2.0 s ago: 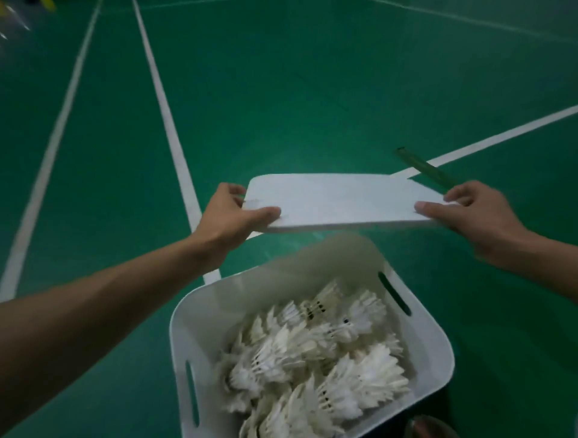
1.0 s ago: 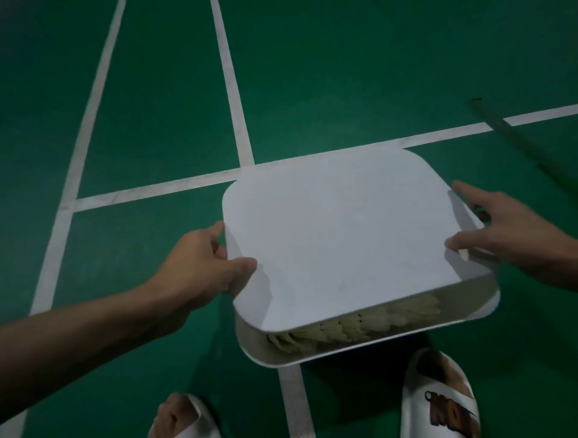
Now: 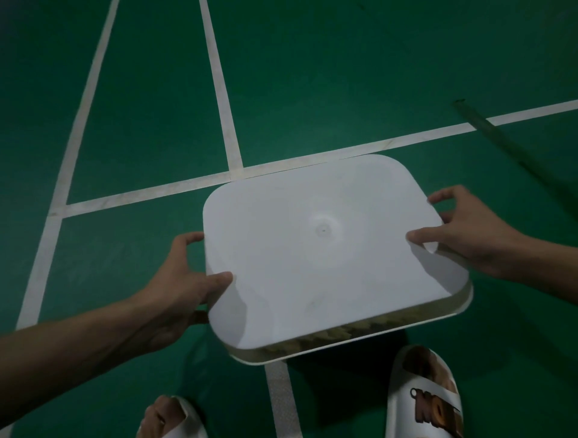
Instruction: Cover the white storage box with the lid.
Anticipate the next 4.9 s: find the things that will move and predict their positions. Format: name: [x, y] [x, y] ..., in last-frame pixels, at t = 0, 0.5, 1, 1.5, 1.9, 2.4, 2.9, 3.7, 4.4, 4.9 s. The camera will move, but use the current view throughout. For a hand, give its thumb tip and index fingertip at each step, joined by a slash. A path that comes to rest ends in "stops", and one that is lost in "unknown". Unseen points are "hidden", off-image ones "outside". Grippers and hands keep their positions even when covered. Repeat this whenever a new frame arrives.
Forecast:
white box lid: [329, 244] [276, 179] [276, 174] [276, 180] [278, 180] [272, 178] [275, 179] [281, 184] [275, 180] [276, 181]
left hand: [235, 277]/[216, 232] [191, 206]/[178, 169] [195, 192]/[187, 166] [194, 208]/[196, 175] [216, 221]/[186, 162] [264, 212]/[250, 158] [266, 215]/[252, 160] [236, 176]/[211, 142] [237, 163]/[219, 137] [245, 189]/[233, 146]
right hand: [409, 243]/[426, 205] [343, 182]/[367, 153] [340, 171]/[364, 151] [343, 180]/[367, 154] [346, 184]/[369, 155] [329, 216]/[350, 145] [348, 245]/[357, 160] [331, 142]/[344, 112] [345, 232]/[339, 154] [356, 241]/[355, 161]

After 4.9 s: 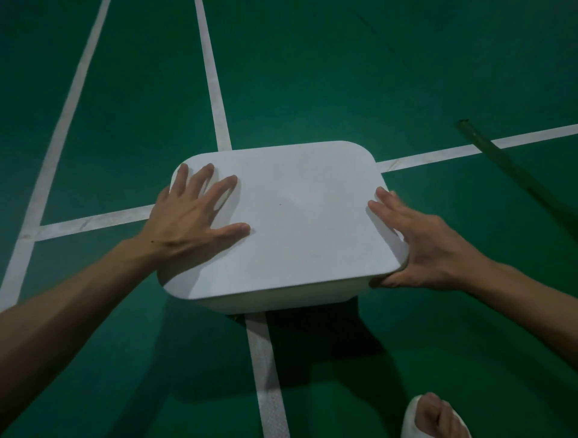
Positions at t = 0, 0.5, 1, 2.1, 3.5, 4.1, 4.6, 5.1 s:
left hand: [247, 227]/[232, 174] [252, 225]/[237, 173] [225, 223]/[204, 177] [224, 211]/[208, 178] [218, 196]/[193, 163] [212, 187]/[187, 154] [216, 200]/[191, 172] [237, 227]/[220, 186]
right hand: [371, 289]/[369, 196] [373, 285]/[374, 203] [374, 294]/[375, 203] [373, 291]/[375, 204] [346, 182]/[358, 155] [346, 177]/[360, 152] [344, 190]/[358, 160] [328, 215]/[347, 172]

